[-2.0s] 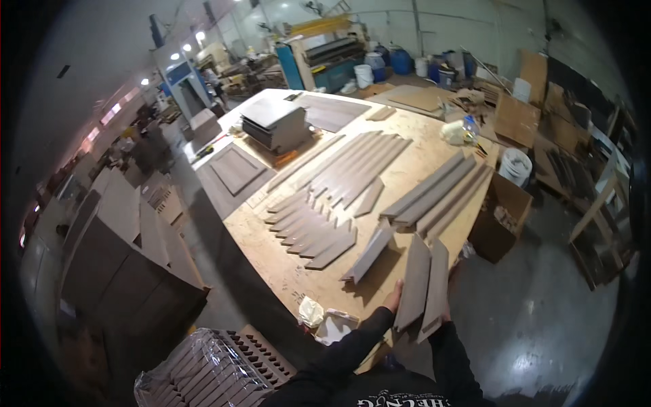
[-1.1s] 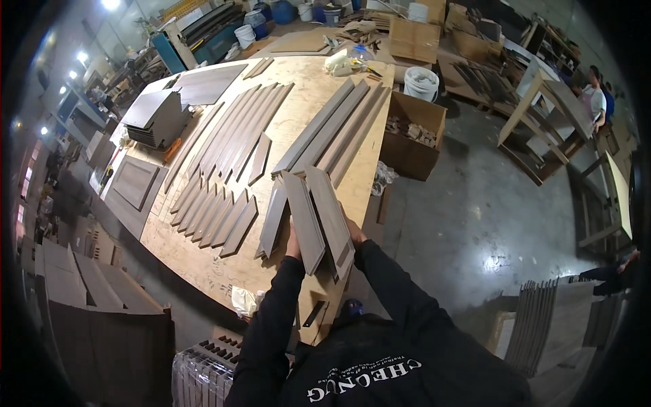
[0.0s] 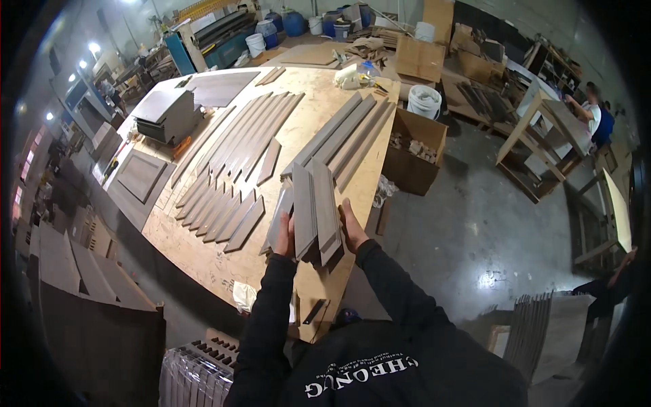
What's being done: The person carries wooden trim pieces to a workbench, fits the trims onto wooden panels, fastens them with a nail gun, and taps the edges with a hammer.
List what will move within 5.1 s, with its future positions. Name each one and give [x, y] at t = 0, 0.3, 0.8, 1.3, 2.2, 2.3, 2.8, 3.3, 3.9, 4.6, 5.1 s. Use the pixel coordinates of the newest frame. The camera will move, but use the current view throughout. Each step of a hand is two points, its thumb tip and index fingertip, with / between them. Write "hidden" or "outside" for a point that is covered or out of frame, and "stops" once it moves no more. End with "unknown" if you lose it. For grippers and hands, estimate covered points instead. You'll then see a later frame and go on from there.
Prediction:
grey framed cabinet door panel: [140, 175] [140, 175] [140, 175] [140, 175] [140, 175] [140, 175] [140, 175] [141, 173] [133, 187] [103, 191] [104, 192]
left hand: [285, 211]/[303, 207] [291, 218]/[309, 217] [296, 218]/[308, 216] [237, 275]/[248, 273] [170, 327]/[174, 332] [161, 328]/[164, 331] [127, 261]/[128, 260] [131, 188]/[130, 186] [120, 213]/[120, 210] [116, 217]/[116, 216] [116, 215]/[115, 214]
right hand: [344, 196]/[326, 203] [345, 203]/[329, 208] [346, 206]/[332, 206] [374, 214]/[363, 212] [181, 210]/[185, 211] [172, 212]/[176, 210] [186, 189]/[195, 186] [193, 184]/[203, 184] [192, 166]/[199, 165] [116, 211]/[116, 203] [117, 211]/[117, 204]

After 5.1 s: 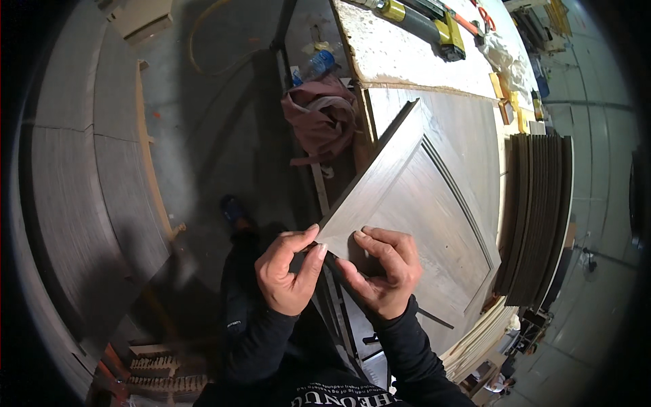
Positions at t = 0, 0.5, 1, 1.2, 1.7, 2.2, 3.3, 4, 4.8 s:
grey framed cabinet door panel: [419, 212] [413, 204] [434, 197] [463, 212] [474, 205] [440, 199] [424, 201] [424, 197] [427, 197]
yellow pneumatic nail gun: [427, 24] [427, 24] [427, 24] [427, 24] [433, 50] [236, 126] [242, 229] [238, 227] [237, 224]
left hand: [321, 247]/[313, 231] [322, 255]/[309, 243] [313, 252]/[307, 243] [316, 216]/[315, 204] [425, 27]/[434, 5] [224, 136]/[247, 120] [226, 256]/[251, 228] [225, 256]/[250, 226] [218, 256]/[248, 228]
right hand: [345, 259]/[363, 237] [344, 262]/[357, 224] [341, 266]/[353, 227] [337, 269]/[348, 230] [333, 269]/[343, 225] [339, 276]/[350, 234] [346, 284]/[363, 244] [344, 282]/[362, 241] [344, 280]/[360, 239]

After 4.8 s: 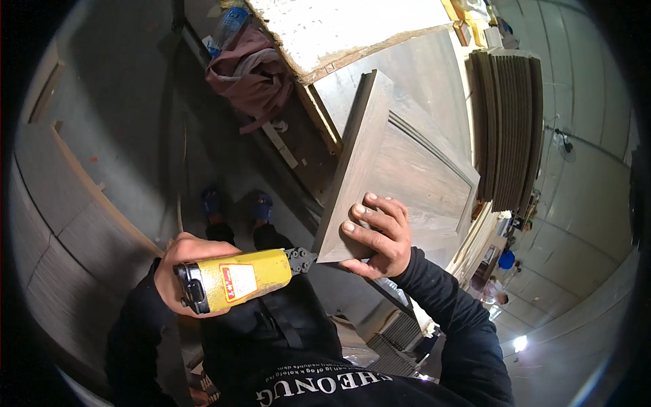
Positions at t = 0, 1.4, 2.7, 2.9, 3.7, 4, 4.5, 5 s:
grey framed cabinet door panel: [405, 178] [379, 172] [365, 164] [386, 163] [416, 167] [413, 172] [417, 179] [419, 178]
yellow pneumatic nail gun: [236, 280] outside [378, 5] stops
left hand: [235, 308]/[243, 265] outside [311, 287]/[301, 252] [317, 263]/[309, 225] [309, 264]/[305, 244] [302, 264]/[298, 245] [301, 264]/[299, 251] [298, 260]/[299, 250]
right hand: [344, 261]/[346, 224] [447, 201]/[454, 202] [309, 306]/[298, 297] [316, 288]/[304, 274] [322, 268]/[344, 242] [323, 271]/[347, 247] stops

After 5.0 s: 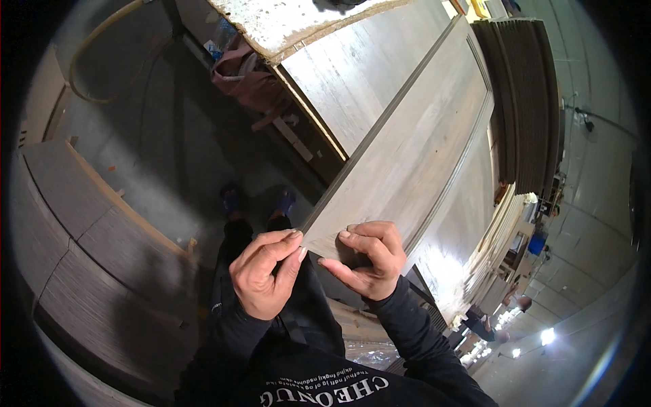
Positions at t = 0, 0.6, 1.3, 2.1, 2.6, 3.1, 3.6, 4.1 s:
left hand: [297, 249]/[297, 238] [294, 252]/[292, 237] [306, 249]/[291, 242] [308, 264]/[292, 252] [300, 257]/[287, 239] [309, 259]/[293, 234] [310, 253]/[301, 236] [301, 247]/[301, 231]
right hand: [325, 261]/[347, 234] [328, 262]/[347, 212] [327, 264]/[336, 214] unknown

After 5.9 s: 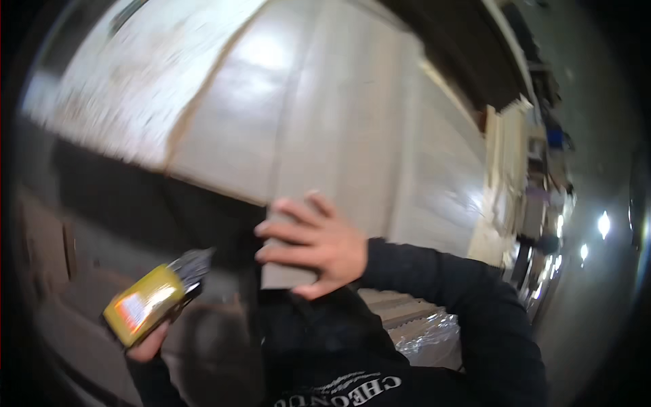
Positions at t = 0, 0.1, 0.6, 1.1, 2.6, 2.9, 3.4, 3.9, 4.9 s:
grey framed cabinet door panel: [348, 137] [334, 138] [336, 140] hidden [340, 123] [341, 128] [322, 143] [324, 198] [320, 169]
yellow pneumatic nail gun: [153, 300] [189, 315] [229, 316] [228, 316] [192, 322] [126, 108] [130, 98] stops
left hand: [160, 315]/[145, 290] [197, 324]/[186, 305] [230, 338]/[225, 310] [229, 340]/[228, 309] [200, 345]/[192, 318] [105, 143]/[100, 96] [232, 238]/[224, 207] [218, 260]/[213, 226] [245, 284]/[215, 256]
right hand: [288, 292]/[253, 261] [303, 286]/[271, 253] [319, 290]/[292, 255] unknown

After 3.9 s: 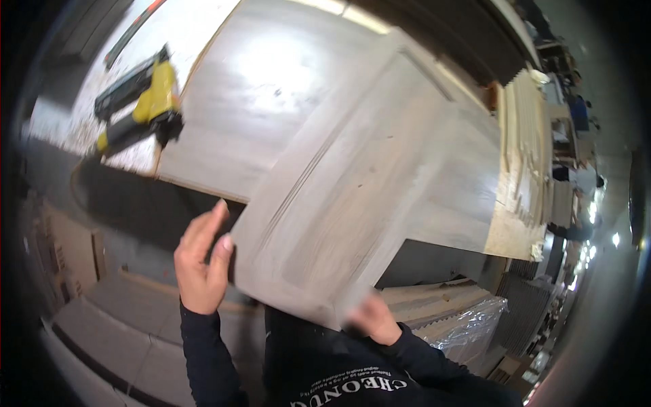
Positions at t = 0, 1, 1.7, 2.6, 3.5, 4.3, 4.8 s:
grey framed cabinet door panel: [341, 188] [315, 153] [309, 153] [311, 151] [303, 149] [290, 151] [291, 149]
yellow pneumatic nail gun: [144, 104] [144, 104] [144, 104] [144, 104] [144, 104] [145, 104] [213, 299]
left hand: [223, 241]/[220, 210] [250, 266]/[226, 239] [274, 266]/[248, 248] [278, 264]/[254, 250] [271, 272]/[259, 268] [128, 127]/[121, 94] [221, 312]/[201, 287]
right hand: [348, 311]/[344, 299] [281, 259]/[267, 225] [287, 257]/[273, 228] [287, 255]/[277, 225] [288, 260]/[244, 220] [284, 265]/[240, 228] [298, 264]/[257, 222]

